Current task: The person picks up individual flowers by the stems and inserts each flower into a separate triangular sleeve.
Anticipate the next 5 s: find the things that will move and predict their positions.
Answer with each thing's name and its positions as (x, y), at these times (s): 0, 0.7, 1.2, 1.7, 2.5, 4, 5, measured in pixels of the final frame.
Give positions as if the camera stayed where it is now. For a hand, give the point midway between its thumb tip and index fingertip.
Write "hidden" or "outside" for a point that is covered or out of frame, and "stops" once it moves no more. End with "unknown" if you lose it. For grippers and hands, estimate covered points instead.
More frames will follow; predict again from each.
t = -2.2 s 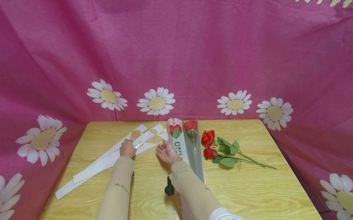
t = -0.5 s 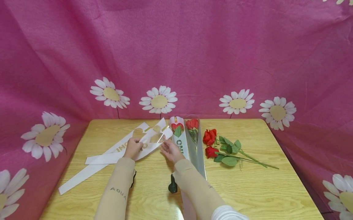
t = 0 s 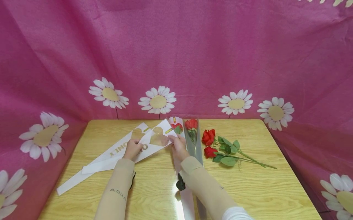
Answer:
white triangular ONLY sleeve with heart window: (131, 153) (143, 158) (155, 162) (160, 165) (155, 169) (152, 170) (148, 172)
left hand: (145, 145) (152, 148) (164, 152) (169, 154) (188, 146) (181, 148) (179, 153)
right hand: (172, 134) (183, 137) (195, 143) (198, 147) (189, 152) (193, 152) (192, 156)

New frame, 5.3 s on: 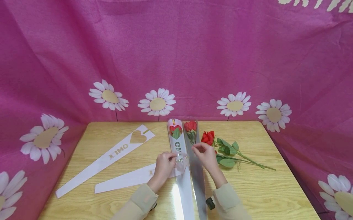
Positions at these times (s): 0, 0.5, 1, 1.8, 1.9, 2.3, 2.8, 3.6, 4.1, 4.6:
red rose with leafy stem: (231, 158) (231, 158) (231, 159) (231, 158) (231, 158) (230, 156) (224, 142) hidden hidden (230, 138)
right hand: (194, 146) (216, 142) (221, 153) (220, 154) (220, 153) (220, 150) (223, 133) unknown

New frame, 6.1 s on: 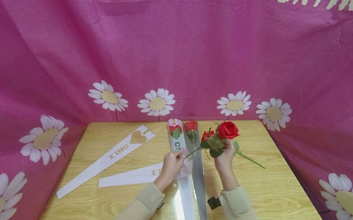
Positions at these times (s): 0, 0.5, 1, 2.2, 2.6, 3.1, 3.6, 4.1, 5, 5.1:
red rose with leafy stem: (207, 145) (204, 147) (201, 148) (196, 150) (195, 151) (193, 149) (192, 150) stops
left hand: (184, 153) (186, 152) (185, 151) (185, 148) (186, 147) (187, 146) (187, 145) (188, 145) stops
right hand: (215, 136) (212, 141) (209, 141) (204, 143) (202, 145) (201, 149) (198, 146) (198, 146) (195, 148) (196, 149)

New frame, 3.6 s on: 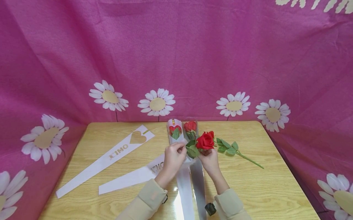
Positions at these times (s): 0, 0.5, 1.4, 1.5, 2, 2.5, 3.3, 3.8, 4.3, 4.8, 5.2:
white triangular ONLY sleeve with heart window: (151, 171) (149, 169) (146, 167) (145, 167) (151, 168) (159, 166) (174, 158) (174, 158) (172, 158) (170, 159) (165, 160)
red rose with leafy stem: (192, 150) (192, 151) (192, 153) (192, 153) (194, 149) (193, 141) (187, 133) (186, 133) (183, 131) (180, 135) (178, 141)
left hand: (187, 145) (188, 145) (190, 145) (190, 145) (191, 141) (187, 134) (179, 125) (177, 124) (179, 123) (180, 122) (181, 120)
right hand: (197, 146) (197, 146) (195, 148) (195, 148) (201, 144) (203, 132) (199, 125) (198, 125) (194, 115) (186, 125) (187, 126)

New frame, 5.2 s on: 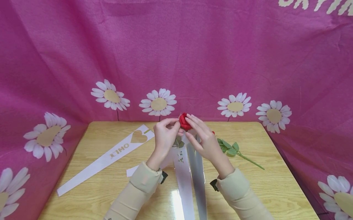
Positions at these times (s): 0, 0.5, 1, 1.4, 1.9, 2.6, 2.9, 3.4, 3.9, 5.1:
white triangular ONLY sleeve with heart window: (167, 159) (151, 156) (146, 159) (144, 159) (144, 158) (150, 150) (151, 149) (150, 151) (155, 150) (154, 146)
red rose with leafy stem: (179, 141) (176, 142) (176, 145) (175, 145) (176, 141) (176, 141) (177, 142) (176, 145) (172, 144) (170, 130)
white triangular ONLY sleeve with heart window: (110, 156) (110, 156) (110, 156) (110, 156) (110, 156) (110, 156) (110, 156) (110, 156) (110, 156) (108, 172)
left hand: (182, 120) (182, 120) (183, 122) (183, 122) (184, 123) (188, 126) (190, 127) (185, 128) (173, 134) (166, 124)
right hand: (188, 126) (185, 132) (184, 134) (184, 135) (194, 137) (180, 150) (180, 152) (181, 153) (183, 151) (182, 132)

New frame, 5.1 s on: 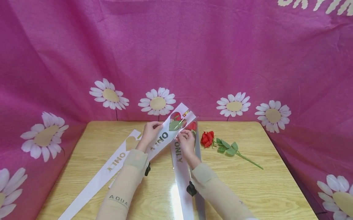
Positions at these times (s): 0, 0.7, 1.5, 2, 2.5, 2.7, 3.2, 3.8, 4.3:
white triangular ONLY sleeve with heart window: (153, 145) (157, 159) (162, 164) stops
red rose with leafy stem: (169, 130) (160, 134) (160, 141) stops
left hand: (166, 124) (157, 132) (156, 142) (156, 144) (155, 142) (150, 143) (130, 146) (125, 149) (126, 150)
right hand: (182, 131) (171, 135) (166, 140) (167, 142) (166, 141) (161, 142) (150, 152) (142, 153) (142, 152)

